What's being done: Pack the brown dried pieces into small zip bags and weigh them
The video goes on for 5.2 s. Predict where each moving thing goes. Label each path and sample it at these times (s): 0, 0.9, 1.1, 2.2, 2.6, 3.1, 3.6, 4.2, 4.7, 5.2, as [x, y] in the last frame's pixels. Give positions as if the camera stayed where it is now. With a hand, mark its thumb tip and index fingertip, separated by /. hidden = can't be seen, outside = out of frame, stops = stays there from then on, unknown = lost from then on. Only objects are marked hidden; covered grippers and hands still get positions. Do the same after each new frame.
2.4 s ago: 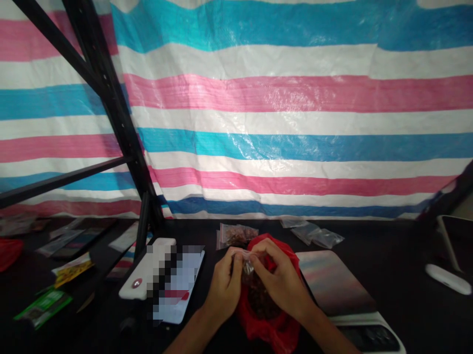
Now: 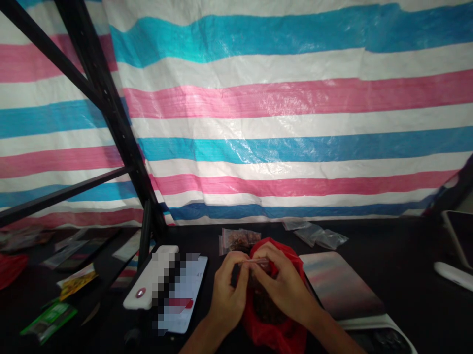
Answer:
small clear zip bag of dried pieces: [255, 268] [253, 270] [255, 274] [264, 236] stops
small clear zip bag: [330, 238] [330, 238] [330, 238] [330, 238] [311, 244] [282, 253] [248, 264] [250, 257] [244, 265] [238, 259]
red plastic bag of brown dried pieces: [273, 301] [273, 301] [273, 301] [274, 293] [274, 296] [271, 297] [273, 299] [273, 299] [273, 299] [269, 289]
small clear plastic scoop cup: hidden hidden hidden [286, 295] [286, 295] [286, 295] hidden hidden [283, 283] [278, 273]
left hand: [247, 261]/[251, 266] [243, 257]/[243, 268] [250, 260]/[251, 266] [248, 266]/[250, 257] [247, 266]/[251, 266] [243, 264]/[247, 261] [257, 269]/[242, 237] [252, 264]/[247, 237] [249, 270]/[248, 251] [243, 263]/[247, 250]
right hand: [251, 260]/[253, 268] [259, 254]/[260, 262] [255, 257]/[257, 267] [269, 239]/[270, 250] [307, 222]/[302, 217] [304, 232]/[302, 235] [256, 274]/[244, 259] [255, 257]/[253, 264] [302, 289]/[273, 289] [272, 284]/[263, 275]

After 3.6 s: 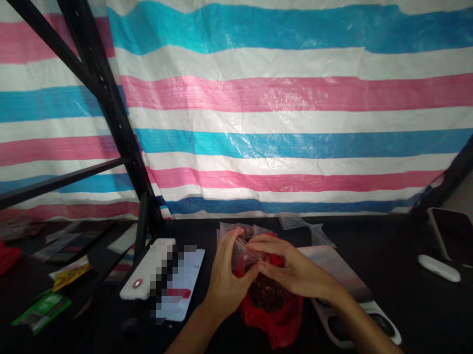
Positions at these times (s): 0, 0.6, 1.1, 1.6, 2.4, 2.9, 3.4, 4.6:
small clear zip bag: [246, 256] [248, 250] [242, 259] [236, 253] [239, 256] [237, 256] [232, 250] [228, 253]
red plastic bag of brown dried pieces: [271, 290] [271, 290] [271, 290] [266, 280] [268, 279] [269, 288] [265, 279] [266, 282]
small clear plastic scoop cup: hidden hidden [279, 276] [274, 266] [274, 236] [282, 238] [257, 269] [265, 269]
left hand: [254, 262]/[240, 231] [250, 257]/[245, 231] [246, 263]/[245, 245] [241, 257]/[244, 244] [243, 263]/[246, 244] [250, 256]/[250, 244] [240, 252]/[242, 246] [241, 260]/[237, 251]
right hand: [255, 265]/[242, 251] [253, 250]/[251, 256] [296, 281]/[269, 281] [268, 277]/[259, 269] [267, 239]/[268, 227] [272, 243]/[274, 225] [257, 278]/[242, 261] [271, 271]/[260, 268]

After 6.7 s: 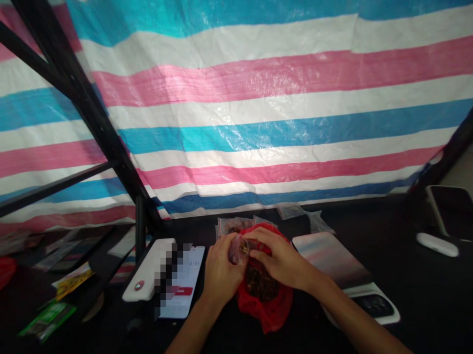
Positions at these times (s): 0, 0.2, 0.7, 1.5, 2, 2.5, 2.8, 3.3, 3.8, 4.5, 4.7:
small clear zip bag: [235, 251] [234, 250] [236, 250] [237, 252] [231, 247] [233, 254] [224, 243] [225, 248] [223, 244] stops
red plastic bag of brown dried pieces: [265, 278] [265, 278] [265, 278] [265, 278] [263, 274] [268, 264] [263, 256] [261, 261] [262, 255] [259, 262] [260, 263]
small clear plastic scoop cup: [249, 247] [249, 241] [247, 244] [244, 248] [263, 228] [277, 205] [280, 204] [255, 235] [269, 250] [260, 255] [262, 255]
left hand: [244, 248]/[240, 236] [244, 244]/[242, 241] [244, 251]/[241, 240] [247, 250]/[242, 247] [241, 247]/[237, 247] [253, 263]/[240, 255] [246, 259]/[245, 241] [239, 250]/[234, 246] [236, 245]/[233, 244] [238, 241]/[236, 237] [241, 246]/[239, 238]
right hand: [251, 250]/[239, 241] [252, 247]/[241, 237] [249, 253]/[241, 245] [251, 250]/[235, 251] [269, 229]/[261, 223] [278, 211]/[278, 198] [281, 214]/[282, 198] [265, 236]/[252, 226] [276, 257]/[263, 250] [266, 263]/[256, 253] [270, 263]/[259, 258]

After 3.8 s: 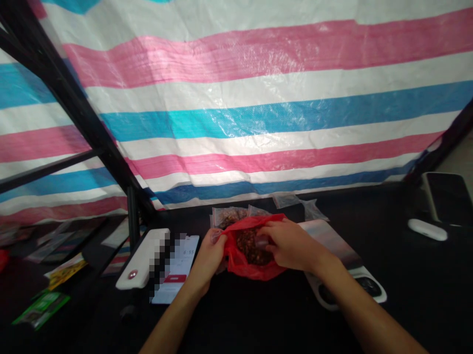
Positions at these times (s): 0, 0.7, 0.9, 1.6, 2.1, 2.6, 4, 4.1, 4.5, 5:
small clear zip bag: [217, 236] [215, 233] [218, 235] [216, 230] [229, 248] [228, 244] [219, 251] [219, 263] [216, 237] [223, 245]
red plastic bag of brown dried pieces: [255, 247] [251, 254] [252, 254] [259, 255] [260, 260] [260, 260] [259, 257] [261, 255] [265, 246] [263, 256]
small clear plastic scoop cup: [262, 242] [254, 246] [256, 246] [255, 241] [241, 240] [233, 240] [265, 221] [266, 215] [263, 216] [257, 239]
left hand: [230, 237]/[227, 236] [231, 233]/[230, 229] [235, 238]/[233, 230] [231, 229]/[226, 231] [242, 243]/[241, 240] [241, 242]/[237, 236] [236, 239]/[229, 243] [242, 247]/[232, 250] [235, 244]/[228, 231] [247, 255]/[232, 243]
right hand: [270, 249]/[257, 242] [260, 254]/[250, 245] [263, 254]/[253, 249] [263, 246]/[250, 242] [247, 244]/[232, 235] [242, 242]/[229, 238] [268, 223]/[258, 219] [270, 216]/[260, 212] [270, 214]/[261, 210] [270, 235]/[251, 237]

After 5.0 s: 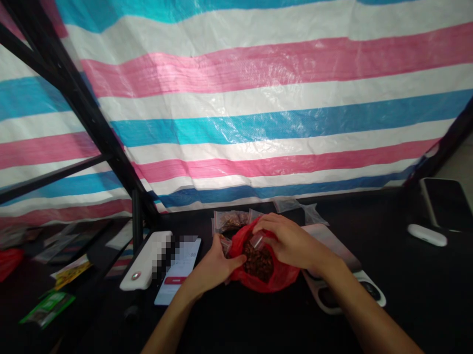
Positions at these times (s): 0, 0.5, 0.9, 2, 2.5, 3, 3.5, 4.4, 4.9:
small clear zip bag: [225, 246] [224, 248] [221, 244] [233, 251] [230, 251] [230, 249] [226, 245] [219, 243] [220, 239]
small clear plastic scoop cup: [258, 241] [265, 245] [256, 252] [243, 243] [244, 243] [261, 240] stops
left hand: [248, 257]/[233, 245] [239, 252]/[234, 241] [239, 245]/[234, 234] [242, 249]/[243, 245] [238, 248]/[238, 245] [232, 250]/[235, 248] [231, 239]/[230, 241] [213, 242]/[216, 239] [218, 235]/[220, 236]
right hand: [270, 237]/[252, 238] [273, 249]/[262, 246] [261, 259]/[250, 253] [248, 248]/[233, 239] [248, 247]/[235, 240] [263, 247]/[257, 244] [260, 250]/[251, 240] stops

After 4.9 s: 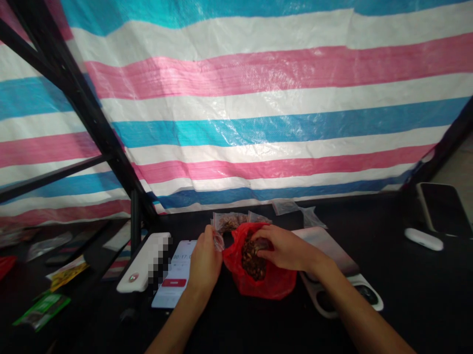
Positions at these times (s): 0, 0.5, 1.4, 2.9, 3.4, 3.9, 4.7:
small clear zip bag: [219, 241] [241, 270] [231, 252] [235, 242] [320, 253] stops
red plastic bag of brown dried pieces: [259, 261] [259, 261] [259, 261] [259, 261] [248, 269] [255, 263] [254, 265]
small clear plastic scoop cup: [260, 245] [260, 243] [238, 247] hidden [255, 251] stops
left hand: [217, 237]/[218, 238] [248, 257]/[249, 260] [244, 248]/[239, 240] [246, 250]/[240, 232] [222, 239]/[228, 232] [224, 239]/[231, 235] [224, 241]/[231, 239]
right hand: [258, 253]/[250, 245] [259, 253]/[252, 246] [244, 247]/[227, 240] [240, 234]/[239, 219] [307, 234]/[297, 221] [328, 211]/[322, 209] [321, 213]/[316, 211]

